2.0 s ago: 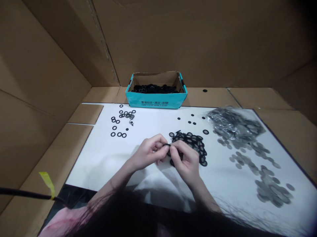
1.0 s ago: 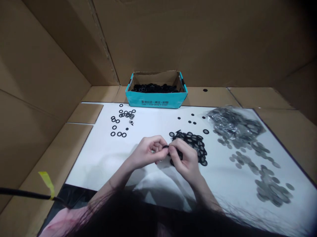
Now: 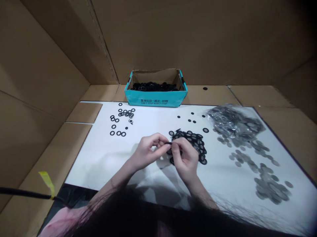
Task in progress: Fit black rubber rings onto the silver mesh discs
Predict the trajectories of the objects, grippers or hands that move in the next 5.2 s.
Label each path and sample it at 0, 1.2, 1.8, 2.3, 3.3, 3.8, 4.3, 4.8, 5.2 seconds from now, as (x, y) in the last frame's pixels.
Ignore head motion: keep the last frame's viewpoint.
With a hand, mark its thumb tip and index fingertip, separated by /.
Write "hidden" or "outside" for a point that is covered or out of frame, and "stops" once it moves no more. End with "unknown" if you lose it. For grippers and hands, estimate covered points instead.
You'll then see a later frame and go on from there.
left hand: (171, 147)/(168, 146) (171, 148)/(170, 144) (174, 153)/(175, 144) (165, 148)/(165, 149) (173, 154)/(173, 143) (171, 153)/(173, 145) (165, 149)/(171, 143) (168, 147)/(164, 148) (168, 146)/(164, 147)
right hand: (173, 143)/(170, 150) (172, 144)/(169, 151) (173, 145)/(166, 146) (171, 144)/(171, 148) (173, 142)/(169, 147) (169, 149)/(167, 144) (166, 149)/(167, 142) (166, 149)/(165, 142) (167, 150)/(164, 143)

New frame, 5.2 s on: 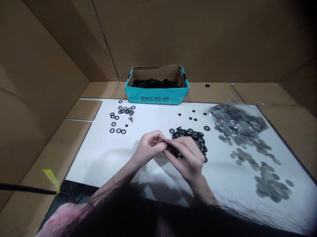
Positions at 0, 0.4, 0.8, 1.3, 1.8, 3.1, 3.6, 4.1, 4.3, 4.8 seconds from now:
black rubber ring with mesh disc: (165, 142) (169, 143) (170, 144) (172, 142) (171, 142) (168, 148) (171, 148) hidden hidden hidden
left hand: (169, 144)/(165, 145) (171, 141)/(174, 149) (170, 142)/(175, 150) (170, 144)/(171, 146) (167, 144)/(168, 147) (170, 144)/(172, 153) (169, 144)/(172, 153) (164, 145)/(166, 138) (148, 142)/(151, 131) (109, 117)/(116, 116)
right hand: (167, 148)/(164, 141) (168, 145)/(168, 139) (169, 145)/(167, 140) (172, 147)/(174, 143) (174, 145)/(174, 146) (165, 149)/(165, 142) (170, 150)/(164, 142) (179, 145)/(175, 137) (189, 143)/(188, 131) (223, 143)/(217, 138)

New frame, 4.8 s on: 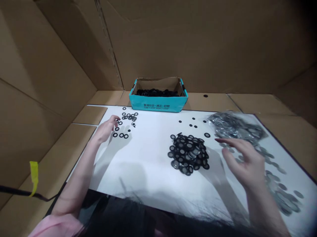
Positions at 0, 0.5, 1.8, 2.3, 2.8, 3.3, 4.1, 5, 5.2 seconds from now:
black rubber ring: hidden hidden (148, 124) (175, 152) (179, 153) (179, 155) stops
silver mesh disc: hidden hidden (219, 136) (178, 153) (180, 152) (179, 155) stops
left hand: (114, 122)/(120, 121) (122, 118)/(120, 113) (150, 127)/(144, 126) (179, 155)/(171, 152) (179, 156)/(176, 155) (180, 157)/(174, 156) (180, 157)/(174, 158) (182, 158)/(175, 159) (183, 160)/(174, 159)
right hand: (222, 148)/(217, 143) (252, 142)/(234, 142) (222, 139)/(223, 135) (179, 154)/(183, 152) (180, 152)/(179, 159) (181, 154)/(182, 162) (182, 154)/(180, 161) (182, 156)/(182, 162) (181, 157)/(181, 163)

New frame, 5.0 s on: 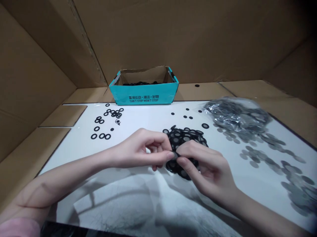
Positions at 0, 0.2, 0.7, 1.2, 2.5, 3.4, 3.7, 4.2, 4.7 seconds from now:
left hand: (178, 158)/(168, 160) (178, 161)/(166, 162) (179, 154)/(172, 155) (177, 157)/(170, 159) (178, 158)/(173, 158) (177, 161)/(168, 159) (171, 163)/(170, 163) (173, 158)/(170, 158) (171, 159)/(168, 160)
right hand: (177, 155)/(178, 165) (177, 157)/(177, 166) (176, 154)/(178, 161) (180, 156)/(178, 164) (178, 154)/(180, 166) (177, 158)/(177, 163) (175, 160)/(174, 164) (177, 153)/(179, 160) (176, 155)/(174, 159)

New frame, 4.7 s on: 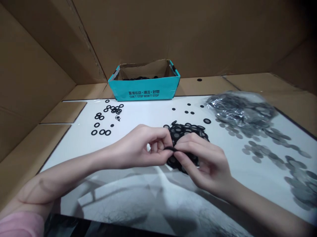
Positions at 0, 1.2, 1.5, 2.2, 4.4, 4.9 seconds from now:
black rubber ring: (170, 149) (171, 144) (172, 144) (176, 147) hidden hidden
silver mesh disc: (170, 149) (171, 145) (172, 145) (176, 147) hidden hidden
left hand: (171, 155)/(168, 155) (173, 147)/(173, 145) (175, 148)/(173, 146) (184, 159)/(177, 147) (112, 107)/(109, 105) (115, 107)/(114, 106)
right hand: (176, 150)/(174, 155) (177, 147)/(175, 154) (177, 147)/(175, 154) (177, 143)/(177, 159) (252, 147)/(266, 144) unknown

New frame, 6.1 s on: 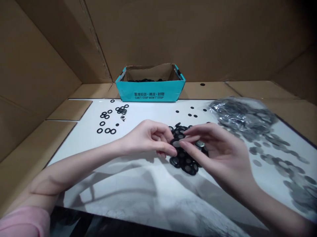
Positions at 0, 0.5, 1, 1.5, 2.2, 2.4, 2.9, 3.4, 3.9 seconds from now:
black rubber ring: (173, 143) (176, 142) (174, 147) (176, 146) (174, 147) (179, 141) (171, 146) (173, 146) (174, 148)
left hand: (179, 155)/(172, 147) (184, 152)/(176, 148) (179, 156)/(171, 153) (180, 155)/(174, 152) (180, 154)/(172, 153) (183, 146)/(177, 147) (173, 153)/(169, 153) (177, 153)/(170, 153) (178, 154)/(171, 154)
right hand: (182, 141)/(186, 136) (180, 141)/(178, 153) (180, 147)/(180, 156) (182, 147)/(180, 155) (181, 147)/(180, 156) (184, 143)/(183, 153) (177, 147)/(176, 154) (180, 147)/(180, 155) (179, 148)/(180, 156)

